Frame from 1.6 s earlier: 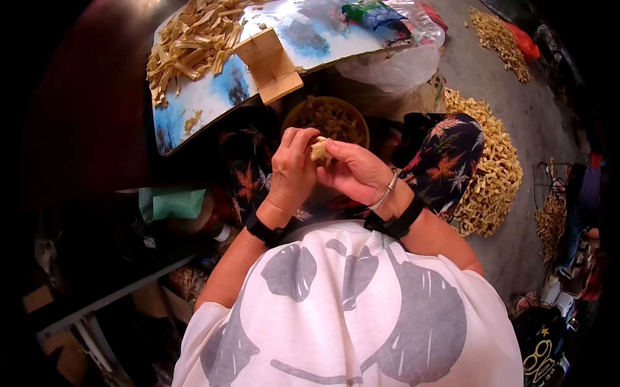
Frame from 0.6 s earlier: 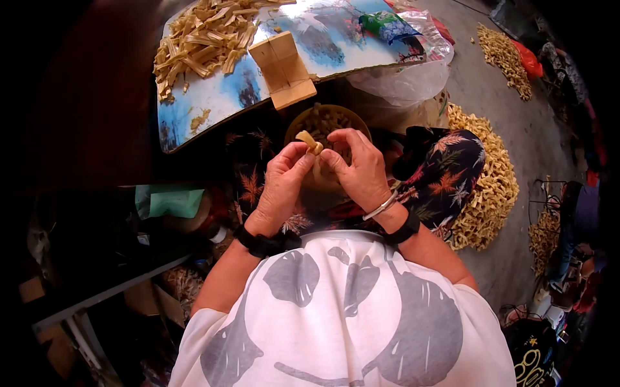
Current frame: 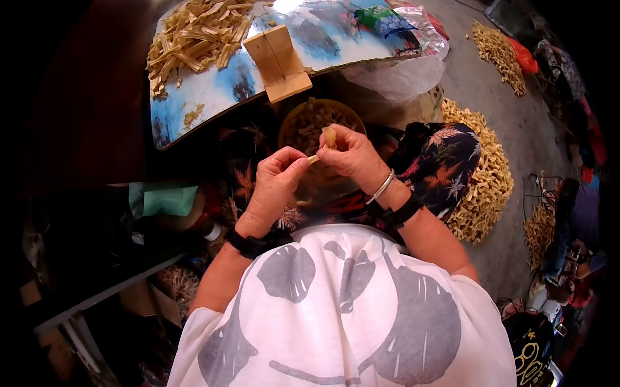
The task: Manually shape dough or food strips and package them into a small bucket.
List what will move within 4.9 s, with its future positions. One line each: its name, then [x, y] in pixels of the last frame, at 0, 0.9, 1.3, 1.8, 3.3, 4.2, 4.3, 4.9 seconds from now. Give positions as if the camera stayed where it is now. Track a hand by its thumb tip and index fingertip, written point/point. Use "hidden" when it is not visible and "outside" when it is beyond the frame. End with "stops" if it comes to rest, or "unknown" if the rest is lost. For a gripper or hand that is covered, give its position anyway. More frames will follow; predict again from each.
pale yellow tofu skin strip: [319, 154] [274, 48] [261, 52] [299, 140] [341, 151] [331, 143] [330, 143] [314, 133]
left hand: [308, 160]/[309, 162] [257, 55]/[257, 58] [253, 56]/[261, 59] [308, 121]/[310, 120] [324, 154]/[333, 143] [318, 139]/[318, 140] [323, 143]/[323, 143] [320, 141]/[320, 132]
right hand: [318, 153]/[322, 150] [293, 37]/[300, 40] [297, 45]/[298, 45] [313, 136]/[314, 140] [345, 135]/[337, 141] [336, 149]/[328, 143] [334, 151]/[327, 143] [328, 161]/[330, 151]

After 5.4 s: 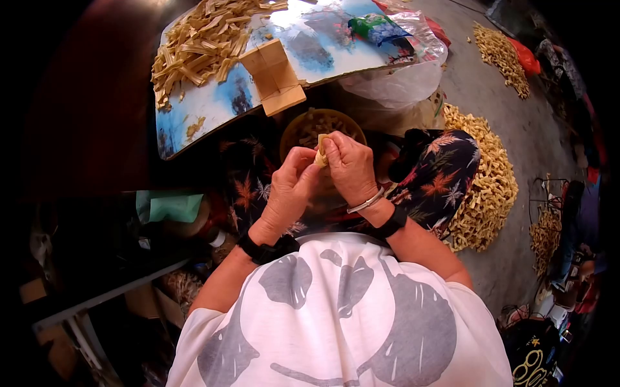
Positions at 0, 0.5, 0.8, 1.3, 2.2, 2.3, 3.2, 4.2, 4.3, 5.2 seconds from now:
pale yellow tofu skin strip: [322, 155] [315, 152] [300, 134] [262, 65] [287, 113] [291, 116] [317, 174] [319, 164] [316, 166] [293, 149]
left hand: [317, 165]/[320, 158] [304, 160]/[308, 168] [288, 148]/[293, 155] [244, 68]/[243, 73] [288, 115]/[291, 114] [287, 117]/[291, 115] [313, 160]/[323, 172] [311, 167]/[322, 149] [308, 164]/[319, 147] [300, 157]/[304, 147]
right hand: [327, 138]/[327, 143] [312, 149]/[316, 151] [306, 115]/[309, 123] [281, 53]/[288, 53] [307, 142]/[302, 148] [313, 137]/[308, 143] [315, 170]/[316, 163] [321, 163]/[313, 166] [327, 159]/[314, 162] [312, 170]/[315, 169]

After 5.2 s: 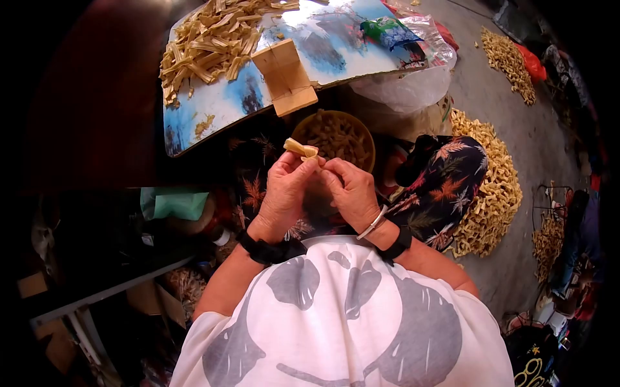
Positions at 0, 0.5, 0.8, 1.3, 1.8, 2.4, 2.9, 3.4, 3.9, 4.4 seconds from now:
pale yellow tofu skin strip: [304, 151] [329, 159] [319, 168] [287, 89] [267, 68] [322, 129] [332, 149] [331, 174] [324, 174] [320, 165]
left hand: [312, 159]/[315, 149] [321, 170]/[322, 167] [311, 172]/[316, 175] [274, 96]/[270, 95] [266, 69]/[268, 73] [319, 139]/[319, 132] [326, 165]/[332, 166] [319, 175]/[328, 158] [315, 175]/[325, 161] [310, 165]/[310, 162]
right hand: [322, 173]/[325, 171] [331, 143]/[332, 144] [325, 158]/[328, 157] [303, 78]/[309, 81] [296, 60]/[298, 57] [312, 136]/[314, 122] [326, 187]/[328, 181] [335, 161]/[333, 164] [329, 171]/[321, 177] [325, 166]/[323, 170]

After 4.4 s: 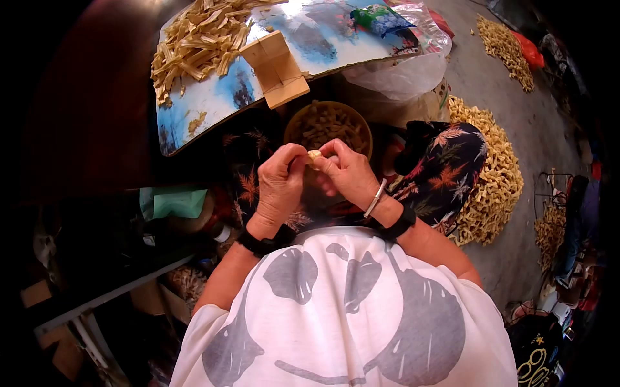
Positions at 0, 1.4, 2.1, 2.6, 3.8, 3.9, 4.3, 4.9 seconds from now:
pale yellow tofu skin strip: [314, 156] [300, 150] [257, 62] [279, 123] [327, 160] [328, 160] [323, 153] [323, 154]
left hand: [304, 157]/[304, 154] [286, 159]/[292, 162] [250, 66]/[251, 70] [274, 109]/[282, 109] [315, 163]/[313, 163] [316, 162]/[315, 162] [318, 160]/[319, 157] [322, 158]/[320, 152]
right hand: [320, 157]/[317, 161] [312, 134]/[314, 135] [286, 52]/[290, 49] [326, 112]/[325, 114] [330, 154]/[330, 153] [330, 152]/[328, 159] [326, 154]/[332, 154] [328, 155]/[327, 152]

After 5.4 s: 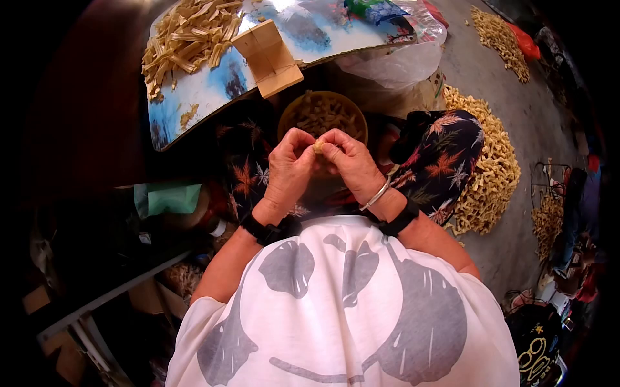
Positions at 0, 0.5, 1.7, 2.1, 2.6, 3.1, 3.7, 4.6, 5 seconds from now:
left hand: [314, 146]/[313, 145] [312, 142]/[309, 143] [314, 141]/[314, 141] [313, 143]/[312, 146] [305, 141]/[304, 138] [304, 142]/[307, 136] [312, 145]/[311, 145] [313, 144]/[308, 144] [304, 141]/[301, 137]
right hand: [319, 150]/[317, 151] [322, 147]/[321, 145] [320, 151]/[324, 137] [323, 147]/[322, 133] [325, 144]/[324, 139] [323, 144]/[323, 135] [325, 152]/[319, 141] [313, 159]/[317, 137] [320, 151]/[320, 143]

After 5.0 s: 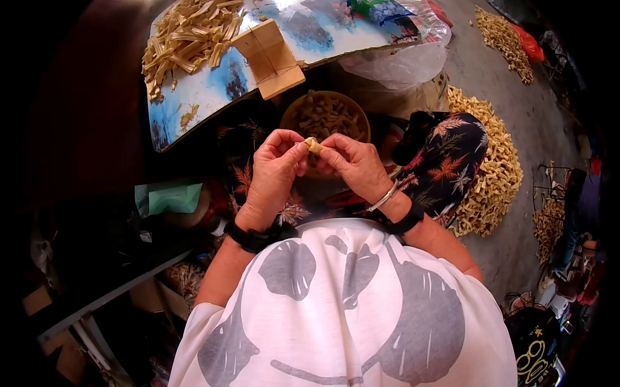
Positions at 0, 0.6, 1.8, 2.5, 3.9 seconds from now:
pale yellow tofu skin strip: [312, 146] [310, 154] [305, 147] [316, 152] [285, 157]
left hand: [305, 144]/[303, 140] [302, 148]/[300, 147] [306, 144]/[311, 137] [324, 163]/[331, 165] [294, 183]/[291, 179]
right hand: [321, 154]/[322, 146] [314, 161]/[321, 158] [320, 160]/[323, 160] [321, 150]/[325, 147] [287, 155]/[291, 155]

